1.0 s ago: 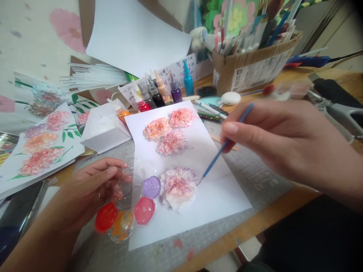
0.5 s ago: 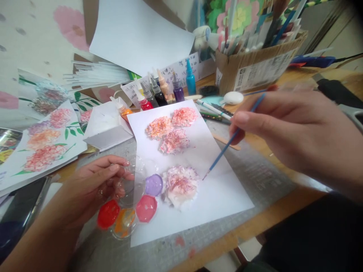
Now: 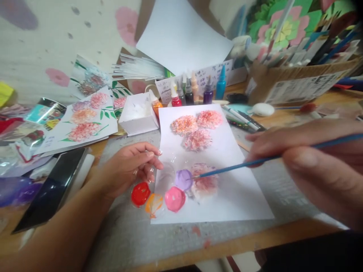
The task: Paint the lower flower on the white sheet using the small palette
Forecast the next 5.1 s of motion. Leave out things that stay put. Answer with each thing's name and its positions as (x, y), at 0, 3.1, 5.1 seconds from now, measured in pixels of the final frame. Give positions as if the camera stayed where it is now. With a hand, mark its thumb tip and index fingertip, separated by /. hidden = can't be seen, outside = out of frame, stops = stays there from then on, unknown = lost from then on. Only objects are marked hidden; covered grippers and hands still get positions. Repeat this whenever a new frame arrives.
thin blue paintbrush: (272, 157) (282, 159) (275, 160)
small clear flower-shaped paint palette: (162, 181) (154, 182) hidden
right hand: (274, 164)/(255, 157) (283, 146)/(278, 161) (277, 145)/(275, 163)

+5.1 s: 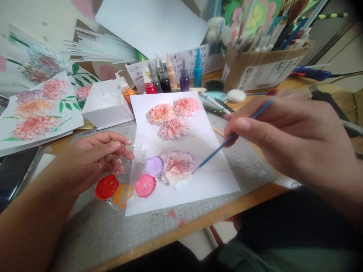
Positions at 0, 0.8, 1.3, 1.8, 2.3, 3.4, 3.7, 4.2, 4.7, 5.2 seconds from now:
thin blue paintbrush: (233, 137) (207, 137) (231, 132) (227, 135) (222, 135) (223, 131) (222, 130) (218, 139) (220, 140) (222, 141)
right hand: (233, 122)/(234, 140) (212, 135)/(208, 138) (236, 109)/(233, 122) (233, 112)/(229, 125) (229, 112)/(224, 125) (227, 111)/(224, 129) (228, 112)/(224, 126) (221, 121)/(217, 134) unknown

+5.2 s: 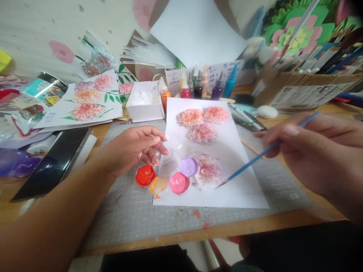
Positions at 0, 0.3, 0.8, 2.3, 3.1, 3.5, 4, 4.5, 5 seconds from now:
thin blue paintbrush: (266, 152) (271, 150) (276, 147) (274, 158) (266, 156) (265, 154) (272, 158) (256, 158) (271, 147)
right hand: (274, 133)/(273, 142) (285, 129)/(280, 138) (296, 127)/(291, 137) (280, 144)/(271, 153) (276, 142)/(268, 151) (274, 140)/(269, 150) (278, 145)/(275, 154) (270, 145)/(266, 148) (286, 140)/(279, 140)

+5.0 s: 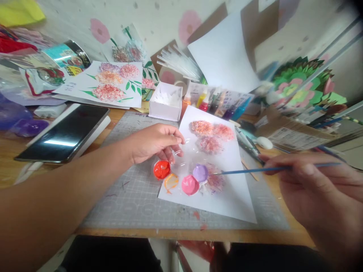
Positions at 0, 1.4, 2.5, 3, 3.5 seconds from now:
thin blue paintbrush: (278, 169) (263, 170) (256, 179) (265, 180) (274, 180)
small clear flower-shaped paint palette: (180, 167) (179, 161) (178, 159) (179, 167) (177, 160)
left hand: (183, 141)/(183, 145) (178, 135)/(180, 139) (179, 135)/(179, 137) (181, 140)/(182, 143) (178, 137)/(180, 139)
right hand: (291, 167)/(286, 165) (268, 168)/(261, 168) (270, 172)/(261, 175) unknown

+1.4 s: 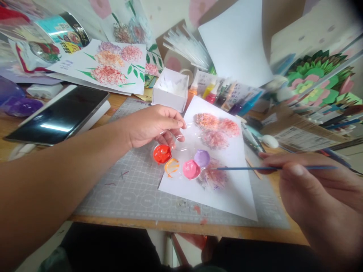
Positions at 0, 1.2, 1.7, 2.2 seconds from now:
thin blue paintbrush: (275, 168) (265, 177) (275, 178) (285, 179)
right hand: (281, 167)/(273, 166) (282, 171)/(272, 173) unknown

